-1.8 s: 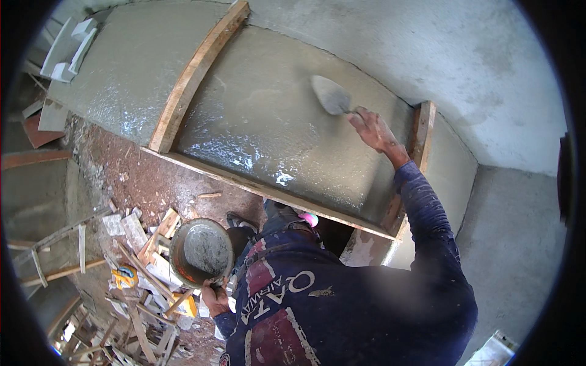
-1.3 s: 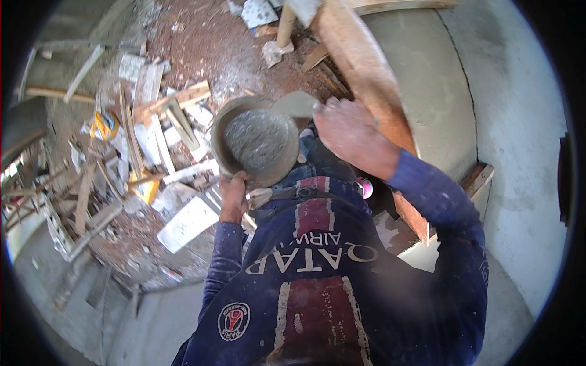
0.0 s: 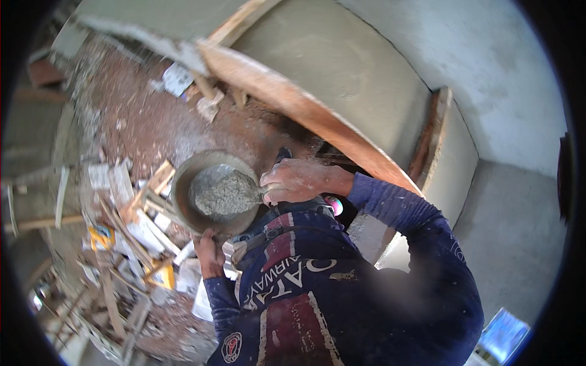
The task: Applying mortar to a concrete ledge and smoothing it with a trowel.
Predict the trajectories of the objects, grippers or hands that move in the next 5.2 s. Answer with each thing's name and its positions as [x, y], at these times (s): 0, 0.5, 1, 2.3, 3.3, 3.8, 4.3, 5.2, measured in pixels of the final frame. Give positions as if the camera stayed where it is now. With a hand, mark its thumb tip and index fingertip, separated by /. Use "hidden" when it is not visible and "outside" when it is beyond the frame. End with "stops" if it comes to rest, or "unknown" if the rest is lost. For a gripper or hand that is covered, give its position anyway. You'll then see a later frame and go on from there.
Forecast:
round mortar bucket: [215, 194] [210, 189] [197, 174] [175, 152] [194, 167] [196, 162] [196, 150] [193, 137]
steel trowel with wooden handle: [234, 194] [382, 106] [381, 78] [343, 65] [368, 112] [392, 90] [207, 93] [203, 148]
left hand: [211, 229]/[209, 223] [204, 219]/[207, 218] [190, 203]/[193, 202] [165, 178]/[168, 175] [188, 192]/[190, 190] [188, 190]/[191, 187] [198, 182]/[193, 177] [190, 189]/[180, 177]
right hand: [276, 201]/[270, 188] [399, 131]/[399, 119] [391, 107]/[396, 100] [349, 78]/[354, 74] [374, 121]/[375, 117] [395, 109]/[398, 108] [242, 101]/[241, 94] [242, 146]/[236, 140]

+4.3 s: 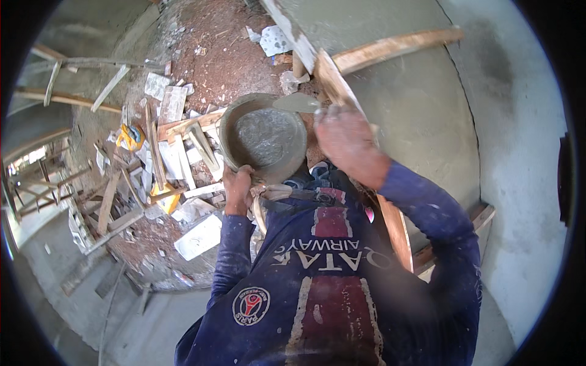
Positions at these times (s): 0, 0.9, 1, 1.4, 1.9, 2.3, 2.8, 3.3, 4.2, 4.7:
round mortar bucket: [263, 138] [268, 134] [270, 134] [266, 144] [257, 162] [244, 164] [238, 168] [232, 168] [233, 150] [232, 163]
steel trowel with wooden handle: [301, 103] [274, 155] [282, 155] [412, 144] [475, 135] [443, 122] [444, 132] [436, 86] [379, 126] [375, 143]
left hand: [250, 167]/[248, 159] [244, 179]/[239, 161] [242, 180]/[237, 165] [236, 183]/[233, 166] [238, 201]/[239, 189] [228, 194]/[233, 190] [224, 192]/[224, 192] [219, 187]/[222, 188] [219, 171]/[220, 172] [220, 184]/[222, 186]
right hand: [328, 131]/[330, 122] [308, 174]/[305, 164] [322, 179]/[319, 164] [439, 188]/[431, 172] [464, 154]/[471, 150] [445, 147]/[447, 141] [445, 141]/[442, 144] [430, 99]/[427, 100] [388, 146]/[385, 140] [384, 165]/[383, 158]

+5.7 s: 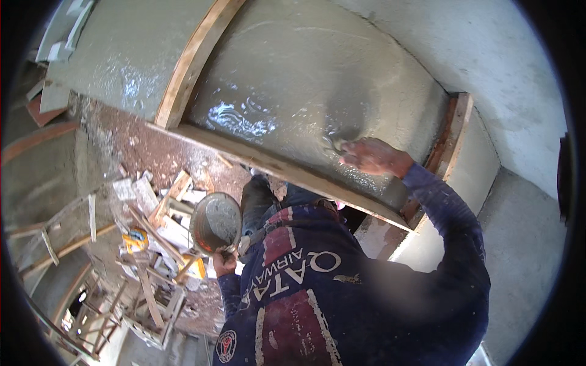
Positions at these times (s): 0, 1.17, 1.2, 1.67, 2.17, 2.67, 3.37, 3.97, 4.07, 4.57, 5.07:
round mortar bucket: [216, 224] [192, 208] [192, 205] [186, 197] [189, 207] [214, 231] [200, 239] [190, 233] [193, 236] [201, 222] [216, 215]
steel trowel with wooden handle: [331, 141] [406, 96] [408, 94] [291, 84] [346, 60] [357, 72] [185, 212] [213, 213] [220, 222] [202, 238] [267, 63]
left hand: [221, 249]/[222, 249] [193, 228]/[194, 227] [193, 226]/[194, 225] [198, 222]/[192, 220] [207, 227]/[196, 225] [221, 240]/[225, 240] [211, 263]/[201, 258] [193, 255]/[182, 242] [195, 257]/[183, 244] [198, 255]/[192, 241] [215, 247]/[205, 236]
right hand: [338, 158]/[337, 143] [397, 106]/[395, 109] [399, 106]/[395, 111] [304, 109]/[313, 109] [348, 104]/[365, 87] [352, 101]/[363, 84] [199, 217]/[201, 212] [226, 211]/[226, 203] [234, 222]/[235, 213] [233, 250]/[230, 232] [307, 71]/[318, 78]

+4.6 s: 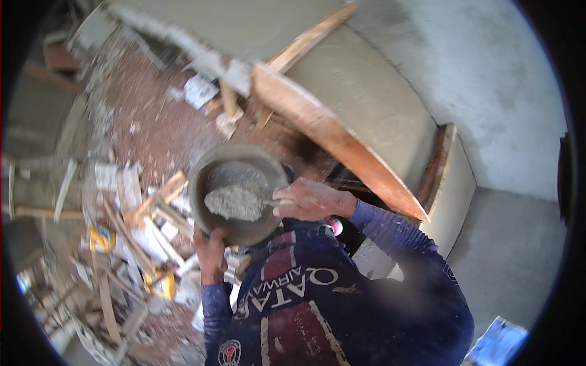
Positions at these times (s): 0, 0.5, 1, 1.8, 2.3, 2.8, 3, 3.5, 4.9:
round mortar bucket: [238, 192] [243, 198] [252, 202] [256, 197] [262, 191] [247, 193] [245, 189] [236, 196] [262, 206]
steel trowel with wooden handle: [244, 203] [357, 66] [358, 44] [353, 41] [356, 41] [388, 64] [330, 106] [242, 193] [376, 62]
left hand: [221, 230]/[215, 215] [237, 230]/[223, 219] [248, 235]/[236, 225] [254, 227]/[243, 219] [259, 221]/[246, 211] [241, 222]/[239, 215] [237, 218]/[225, 207] [224, 231]/[213, 213] [263, 239]/[247, 228]
right hand: [283, 218]/[278, 202] [384, 78]/[385, 86] [373, 65]/[373, 70] [360, 46]/[361, 50] [359, 49]/[361, 51] [398, 88]/[398, 89] [355, 146]/[352, 133] [266, 202]/[267, 195] [387, 72]/[384, 82]

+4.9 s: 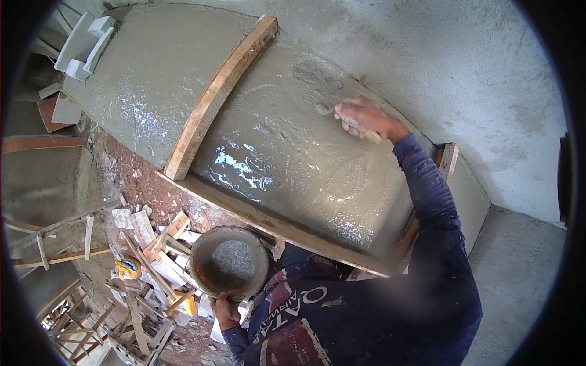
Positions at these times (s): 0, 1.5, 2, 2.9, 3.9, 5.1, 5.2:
round mortar bucket: [229, 264] [223, 249] [197, 270] [223, 259] [243, 256] [216, 265] [213, 267]
steel trowel with wooden handle: [322, 95] [352, 123] [219, 252] [266, 253] [384, 118] [223, 246] [225, 256]
left hand: [227, 293]/[218, 282] [217, 273]/[209, 262] [192, 285]/[183, 271] [213, 291]/[206, 276] [237, 284]/[229, 274] [205, 286]/[198, 271] [203, 287]/[195, 272]
right hand: [338, 108]/[340, 119] [368, 169]/[380, 153] [231, 250]/[234, 244] [307, 270]/[312, 263] [389, 136]/[390, 133] [241, 263]/[243, 259] [237, 263]/[240, 257]

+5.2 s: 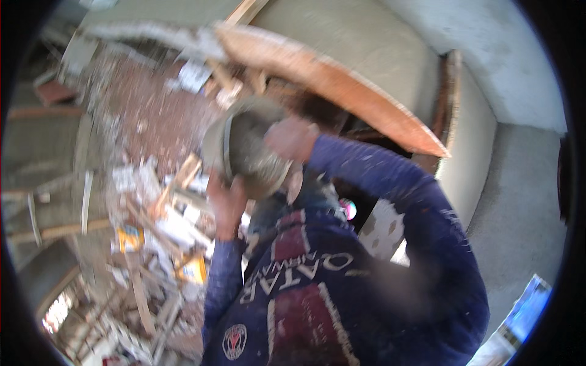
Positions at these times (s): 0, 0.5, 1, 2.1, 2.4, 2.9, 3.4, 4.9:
round mortar bucket: [251, 148] [253, 150] [264, 150] [263, 153] [266, 160] [268, 157] [241, 151] [250, 117]
steel trowel with wooden handle: [260, 146] [260, 165] [392, 46] [416, 35] [406, 30] [385, 18] [415, 50] [255, 124]
left hand: [236, 181]/[225, 162] [230, 187]/[222, 168] [251, 180]/[235, 165] [257, 188]/[243, 176] [259, 193]/[247, 182] [262, 192]/[249, 179] [223, 178]/[214, 165] [214, 141]/[214, 129]
right hand: [275, 151]/[278, 147] [296, 180]/[287, 173] [416, 57]/[411, 66] [425, 51]/[426, 45] [421, 50]/[421, 48] [397, 40]/[398, 37] [416, 62]/[418, 68] [284, 161]/[284, 152]

